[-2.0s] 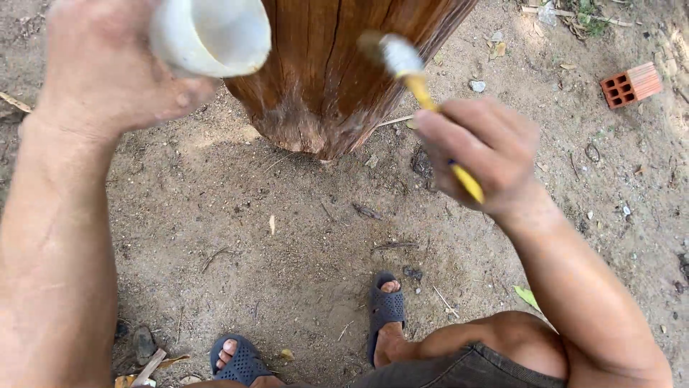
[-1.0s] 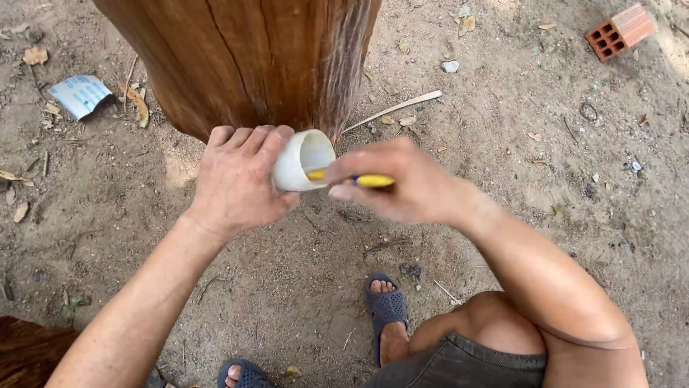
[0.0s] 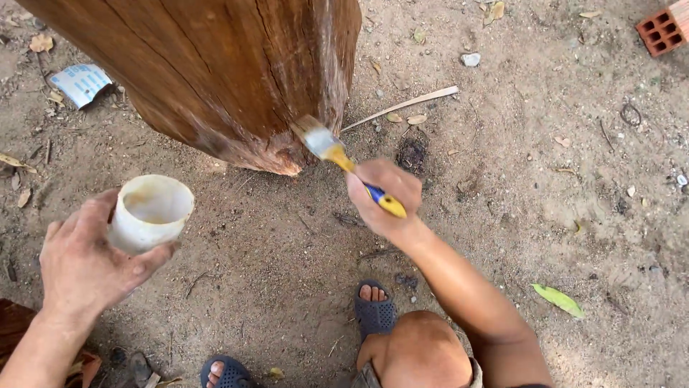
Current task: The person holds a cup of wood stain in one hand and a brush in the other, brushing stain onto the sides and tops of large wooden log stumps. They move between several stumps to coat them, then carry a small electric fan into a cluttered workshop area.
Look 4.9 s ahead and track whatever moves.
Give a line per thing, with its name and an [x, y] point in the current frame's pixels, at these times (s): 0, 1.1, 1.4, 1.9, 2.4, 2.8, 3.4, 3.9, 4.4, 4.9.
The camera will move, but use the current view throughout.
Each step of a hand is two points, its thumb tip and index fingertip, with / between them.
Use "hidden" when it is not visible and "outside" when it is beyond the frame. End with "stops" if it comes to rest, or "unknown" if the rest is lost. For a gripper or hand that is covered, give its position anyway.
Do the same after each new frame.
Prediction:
white plastic cup: [151, 212] [145, 224] [152, 222] [148, 221] [160, 221] [150, 225] [156, 221] [162, 217] [157, 232] [156, 230]
yellow and blue handled paintbrush: [344, 163] [357, 124] [365, 134] [369, 123] [457, 45] [378, 125] [373, 102] [364, 131] [342, 185] [340, 177]
left hand: [170, 250]/[116, 191] [164, 261]/[116, 204] [167, 258]/[124, 203] [167, 254]/[145, 203] [174, 261]/[135, 201] [167, 255]/[141, 201] unknown
right hand: [349, 173]/[353, 171] [370, 146]/[374, 150] [373, 143]/[378, 149] [386, 134]/[388, 138] [481, 54]/[487, 51] [389, 132]/[392, 135] [405, 116]/[402, 115] [384, 140]/[383, 138] [353, 190]/[354, 189] [347, 195]/[350, 189]

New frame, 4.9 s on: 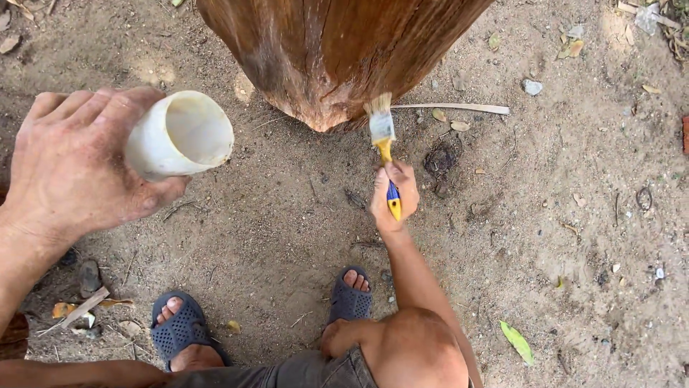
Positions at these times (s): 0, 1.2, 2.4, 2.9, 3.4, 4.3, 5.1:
white plastic cup: [181, 136] [183, 141] hidden hidden hidden [334, 144] [276, 163]
yellow and blue handled paintbrush: [385, 153] [418, 140] hidden hidden [99, 213] [392, 172] [418, 131]
left hand: [173, 184]/[150, 95] [189, 179]/[170, 110] unknown
right hand: [385, 174]/[390, 170] [416, 169]/[418, 166] unknown

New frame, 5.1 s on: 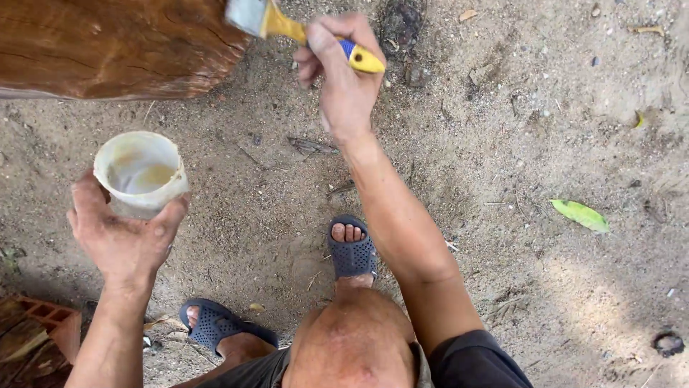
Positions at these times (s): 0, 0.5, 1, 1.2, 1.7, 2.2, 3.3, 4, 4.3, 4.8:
white plastic cup: [140, 174] [166, 179] [168, 180] [155, 191] [88, 252] [59, 285] [68, 302] [63, 297] [77, 285] [91, 276]
yellow and blue handled paintbrush: [289, 28] [332, 13] [314, 3] [327, 28] [294, 74] [314, 92] [240, 129] [301, 91] [272, 92] [270, 75]
left hand: [180, 203]/[117, 173] [201, 208]/[138, 170] [200, 212]/[136, 178] [187, 220]/[128, 190] [138, 269]/[74, 238] [137, 314]/[91, 264] [109, 329]/[34, 283] [103, 328]/outside [112, 316]/[14, 283] [123, 304]/[27, 275]
right hand: [329, 31]/[327, 31] [351, 11]/[350, 11] [343, 1]/[339, 3] [337, 35]/[334, 36] [316, 90]/[316, 83] [335, 100]/[331, 95] [276, 164]/[270, 148] [305, 125]/[296, 129] [284, 134]/[278, 128] [291, 125]/[294, 129]

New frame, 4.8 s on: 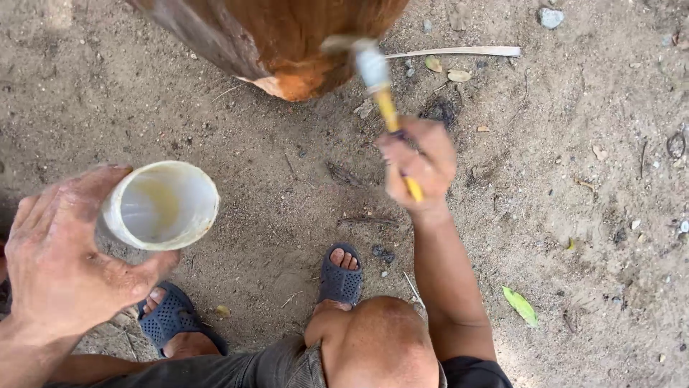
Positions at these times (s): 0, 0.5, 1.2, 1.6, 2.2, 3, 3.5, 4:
white plastic cup: [160, 206] [168, 208] [185, 212] [186, 206] [144, 57] [154, 106] [161, 8] outside
yellow and blue handled paintbrush: [388, 111] [364, 132] [421, 84] [402, 88] [348, 108] [68, 188] outside [124, 45]
left hand: [166, 244]/[120, 181] [170, 245]/[136, 182] [187, 245]/[148, 183] [184, 243]/[146, 181] [139, 116]/outside [164, 126]/[97, 33] [166, 87]/outside outside
right hand: [383, 149]/[386, 153] [367, 162]/[361, 159] [417, 125]/[413, 122] [393, 144]/[385, 138] [351, 184]/[341, 166] [89, 225]/[49, 192] [83, 45]/[44, 29] [159, 93]/[97, 88]

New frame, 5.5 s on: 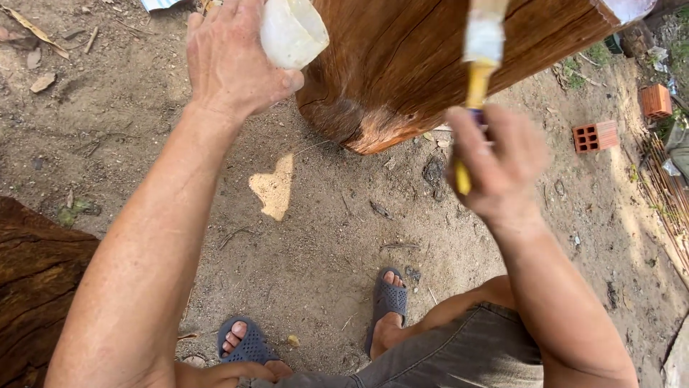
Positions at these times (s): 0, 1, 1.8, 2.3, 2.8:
white plastic cup: [293, 32] [326, 58] [381, 77] [345, 24] [311, 23]
yellow and blue handled paintbrush: [478, 84] [437, 116] [486, 99] [432, 105] [364, 130]
left hand: [291, 80]/outside [304, 93]/[312, 15] [360, 121]/[365, 44] [330, 80]/outside [307, 62]/outside
right hand: [454, 125]/[449, 115] [433, 144]/[429, 133] [479, 107]/[484, 107] [434, 123]/[433, 119] [368, 157]/[362, 150]

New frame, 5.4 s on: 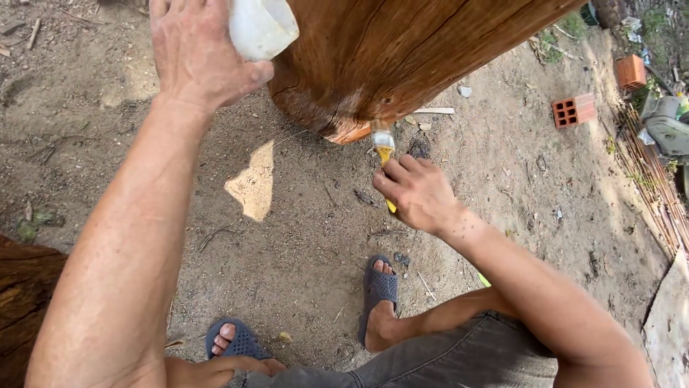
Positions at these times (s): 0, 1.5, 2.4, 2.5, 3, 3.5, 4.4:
white plastic cup: hidden [262, 33] [275, 141] [279, 153] [314, 155] [290, 178] [284, 191]
yellow and blue handled paintbrush: [385, 160] [480, 92] [424, 156] [382, 177] [358, 169] [347, 172] [420, 158]
right hand: [391, 182]/[386, 173] [457, 132]/[457, 124] [422, 171]/[429, 163] [386, 189]/[390, 179] [356, 178]/[354, 172] [353, 188]/[347, 181] [411, 183]/[409, 178]

